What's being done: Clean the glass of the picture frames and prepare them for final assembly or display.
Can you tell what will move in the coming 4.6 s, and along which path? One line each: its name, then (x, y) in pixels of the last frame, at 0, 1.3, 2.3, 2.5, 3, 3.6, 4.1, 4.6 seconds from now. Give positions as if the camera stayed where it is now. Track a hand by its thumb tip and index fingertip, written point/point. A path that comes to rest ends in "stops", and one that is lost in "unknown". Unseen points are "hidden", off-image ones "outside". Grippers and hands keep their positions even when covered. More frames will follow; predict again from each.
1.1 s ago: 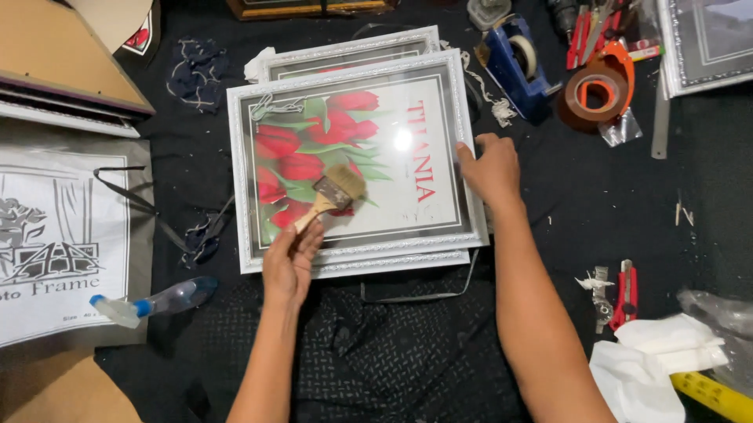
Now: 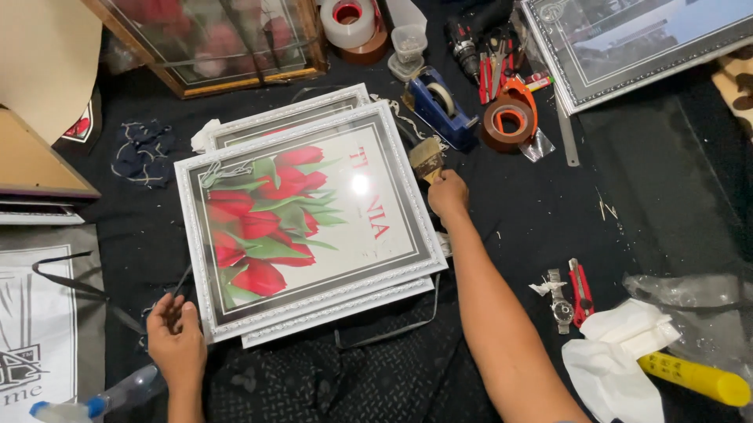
white picture frame with red tulip print: (309, 220) (292, 222) (525, 199) (626, 192) outside (731, 179) (729, 163) (734, 157)
right hand: (441, 178)/(437, 180) (401, 172)/(412, 183) outside outside/(741, 262) outside (731, 246)/outside (746, 225)/(751, 231) outside

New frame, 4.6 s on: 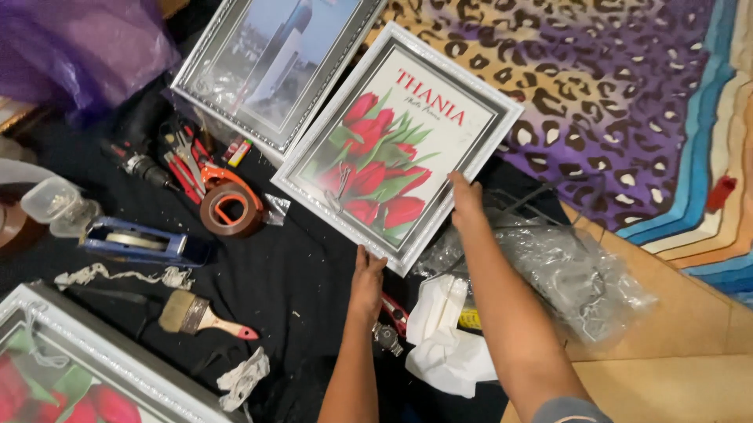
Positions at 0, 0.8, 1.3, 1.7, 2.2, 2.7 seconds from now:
white picture frame with red tulip print: (397, 147) (387, 162) stops
small bunch of silvery frame hardware: (358, 330) (358, 330) (351, 310) outside (142, 422) (124, 389)
left hand: (388, 257)/(360, 247) outside/(158, 418) outside outside outside outside
right hand: (441, 167)/(465, 176) (385, 304)/(375, 294) (351, 311)/(354, 302) outside outside (110, 400)/(115, 379)

